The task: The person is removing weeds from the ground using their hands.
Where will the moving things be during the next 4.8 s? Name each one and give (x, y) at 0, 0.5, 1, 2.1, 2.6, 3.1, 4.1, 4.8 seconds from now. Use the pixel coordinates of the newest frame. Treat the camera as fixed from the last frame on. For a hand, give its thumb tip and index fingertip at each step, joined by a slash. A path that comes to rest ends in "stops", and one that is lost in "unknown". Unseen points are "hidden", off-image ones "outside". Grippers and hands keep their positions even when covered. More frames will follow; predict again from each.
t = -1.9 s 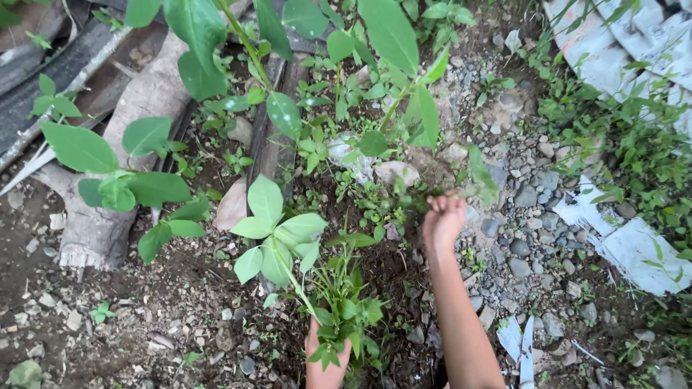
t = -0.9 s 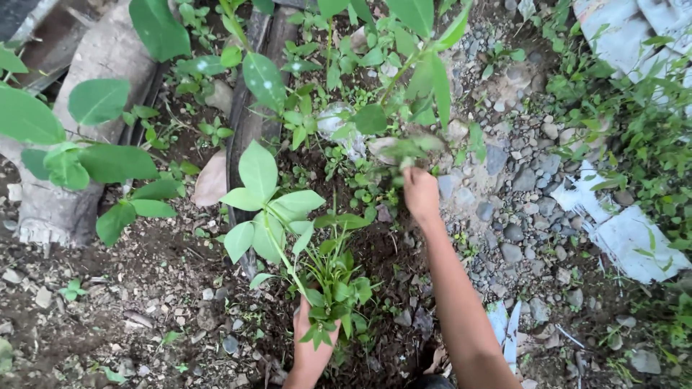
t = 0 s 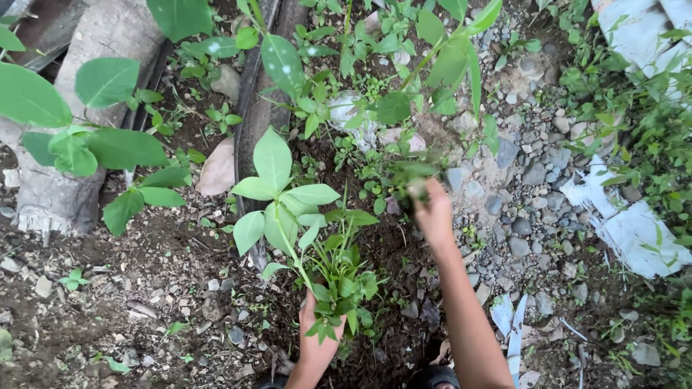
bunch of leafy green weeds: (316, 246) (313, 250) (312, 249) (306, 251) (237, 262) (293, 251) (295, 252) (234, 262)
small clump of green weeds: (411, 175) (388, 166) (405, 167) (385, 166) (405, 180) (378, 165) (371, 276) (334, 242)
left hand: (343, 305)/(331, 285) (340, 307)/(328, 287) (340, 306)/(329, 289) (298, 297)/(313, 291) (249, 311)/(269, 298) (309, 283)/(300, 263) (301, 301)/(293, 289) (271, 321)/(268, 326)
right hand: (413, 192)/(410, 188) (398, 182)/(401, 177) (403, 187)/(407, 177) (395, 191)/(398, 182) (407, 204)/(409, 194) (385, 185)/(393, 179) (388, 282)/(390, 271) (350, 266)/(342, 255)

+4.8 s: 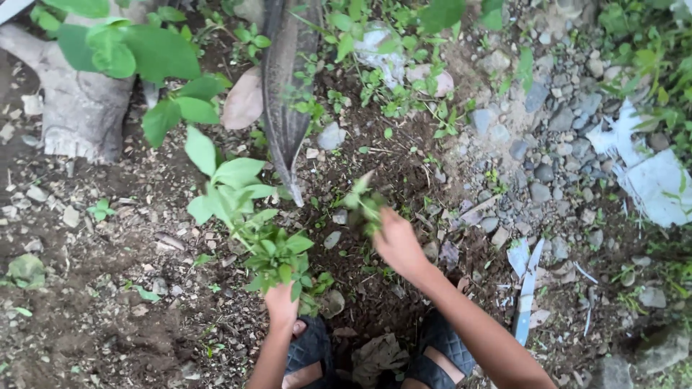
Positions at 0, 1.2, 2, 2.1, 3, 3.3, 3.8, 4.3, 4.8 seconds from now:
bunch of leafy green weeds: (257, 227) (298, 235) (320, 228) (320, 229) (327, 233) (325, 233) (323, 234) (376, 257) (440, 229)
left hand: (298, 282)/(295, 287) (340, 256)/(325, 249) (352, 250)/(337, 242) (353, 251)/(342, 243) (367, 258)/(360, 252) (364, 258)/(355, 251) (362, 261)/(354, 254) (405, 303)/(403, 298) (448, 291)/(451, 282)
right hand: (381, 227)/(372, 215) (386, 245)/(380, 222) (426, 221)/(430, 210) (418, 221)/(423, 209) (443, 194)/(442, 193) (452, 205)/(443, 203) (416, 206)/(419, 206) (505, 230)/(519, 221) (504, 302)/(507, 280)

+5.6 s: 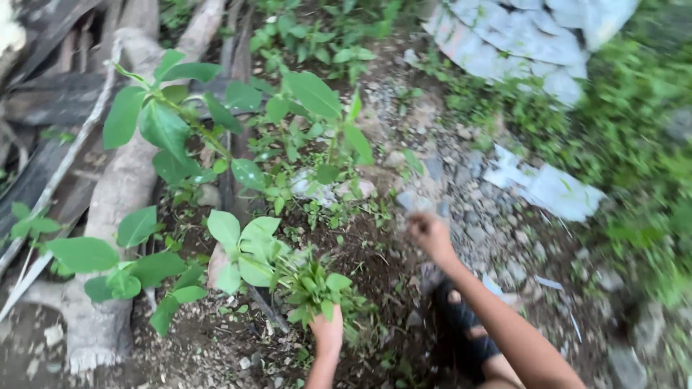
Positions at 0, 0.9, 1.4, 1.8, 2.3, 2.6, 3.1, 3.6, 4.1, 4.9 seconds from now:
bunch of leafy green weeds: (292, 276) (280, 296) (280, 293) (277, 292) (271, 297) (270, 298) (260, 305) (259, 305) (259, 302) (260, 298)
tall weed with long light-green leaves: (335, 124) (335, 124) (343, 93) (476, 102) (267, 115) (223, 136) (252, 117) (233, 130) (238, 128) (275, 90)
crumpled white plastic scrap: (311, 187) (311, 187) (311, 187) (370, 210) stops
left hand: (334, 298)/(334, 301) (330, 287)/(331, 291) (334, 289)/(330, 286) (338, 278)/(332, 278) (347, 303)/(340, 304) (326, 281)/(318, 282) (311, 287)/(307, 285) (309, 278)/(297, 275) stops
right hand: (412, 226)/(410, 217) (333, 191)/(325, 184) (318, 170)/(315, 176) (425, 180)/(425, 176) (294, 209)/(295, 194) (293, 208)/(292, 199) (294, 209)/(291, 203) (279, 219)/(279, 212) (290, 210)/(285, 206) (278, 179)/(276, 181)

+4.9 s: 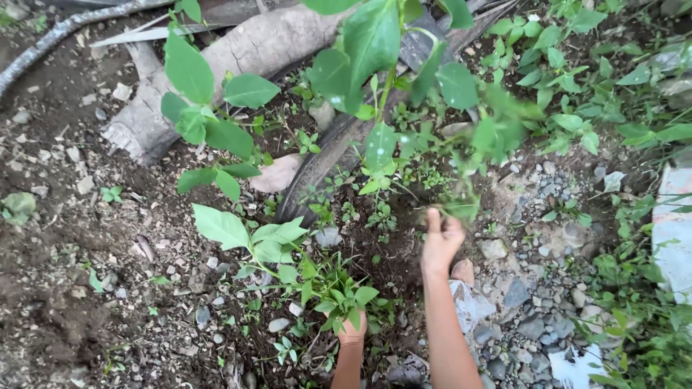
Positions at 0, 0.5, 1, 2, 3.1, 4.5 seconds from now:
bunch of leafy green weeds: (311, 276) (317, 271) (316, 267) (312, 269) (287, 263) (278, 257)
tall weed with long light-green leaves: (487, 140) (440, 113) (445, 107) (443, 102) hidden hidden
tall weed with broad white-spotted leaves: (391, 65) (391, 65) (391, 65) (499, 53) (183, 276) (169, 240)
slender weed with rounded leaves: (489, 110) (489, 110) (489, 110) (489, 110) (489, 110) (436, 126)
left hand: (361, 297)/(353, 287) (363, 290)/(355, 284) (360, 296)/(355, 296) (362, 295)/(359, 297) (336, 300)/(339, 294) (321, 279)/(326, 265)
right hand: (428, 209)/(423, 209) (381, 211)/(394, 206) (384, 189)/(396, 179) (402, 153)/(385, 170) (373, 324)/(371, 299) (401, 177)/(409, 164)

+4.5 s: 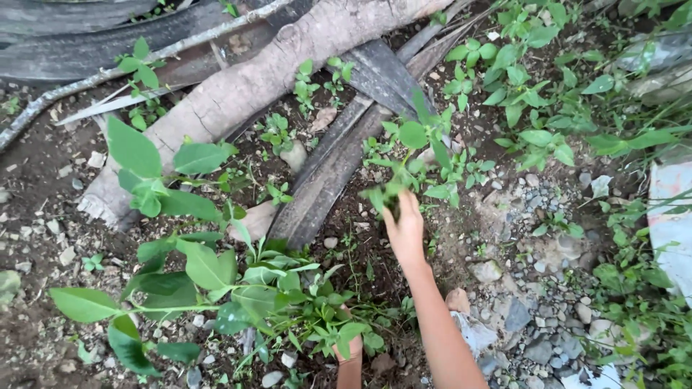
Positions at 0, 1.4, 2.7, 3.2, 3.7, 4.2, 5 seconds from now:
bunch of leafy green weeds: (276, 303) (280, 295) (292, 289) (338, 237) (340, 243) (346, 234) (356, 237)
tall weed with broad white-spotted leaves: (157, 308) (164, 300) (186, 296) (221, 206) (243, 203) (244, 192) (265, 206)
slender weed with rounded leaves: (409, 157) (394, 166) (518, 204) (444, 165) (550, 224) (524, 169) (441, 212)
left hand: (323, 320)/(326, 304) (349, 308)/(337, 296) (335, 321)/(339, 304) (362, 277)/(369, 266) (376, 274)/(384, 265) (409, 273)/(408, 263) unknown
right hand: (386, 207)/(391, 194) (429, 207)/(427, 199) (463, 219)/(465, 213) (452, 210)/(463, 187) (503, 258)/(503, 251) (502, 210)/(501, 206) (452, 258)/(455, 237)

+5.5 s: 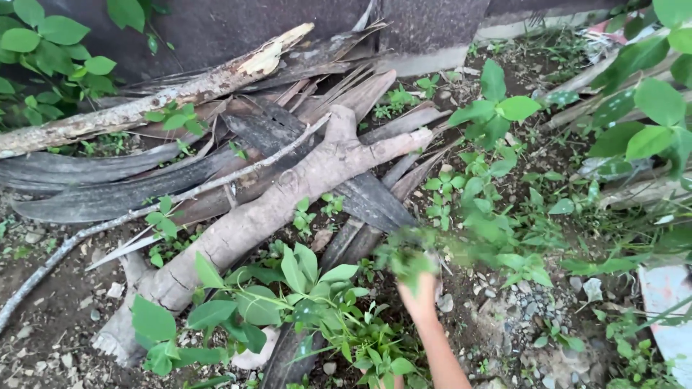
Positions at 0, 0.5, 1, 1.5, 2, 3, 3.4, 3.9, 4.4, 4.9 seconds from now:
bunch of leafy green weeds: (324, 316) (329, 322) (331, 335) (327, 387) outside hidden hidden hidden hidden hidden
tall weed with broad white-spotted leaves: (243, 303) (235, 313) (247, 327) hidden hidden hidden hidden hidden hidden hidden
slender weed with rounded leaves: (422, 254) (395, 238) (372, 256) (372, 337) hidden hidden hidden hidden hidden hidden
left hand: (359, 349)/(344, 333) outside/(387, 382) (400, 382)/(395, 369) outside outside outside outside outside outside outside
right hand: (395, 271)/(400, 267) (399, 273)/(401, 263) (386, 314)/(378, 306) outside outside outside outside outside outside outside

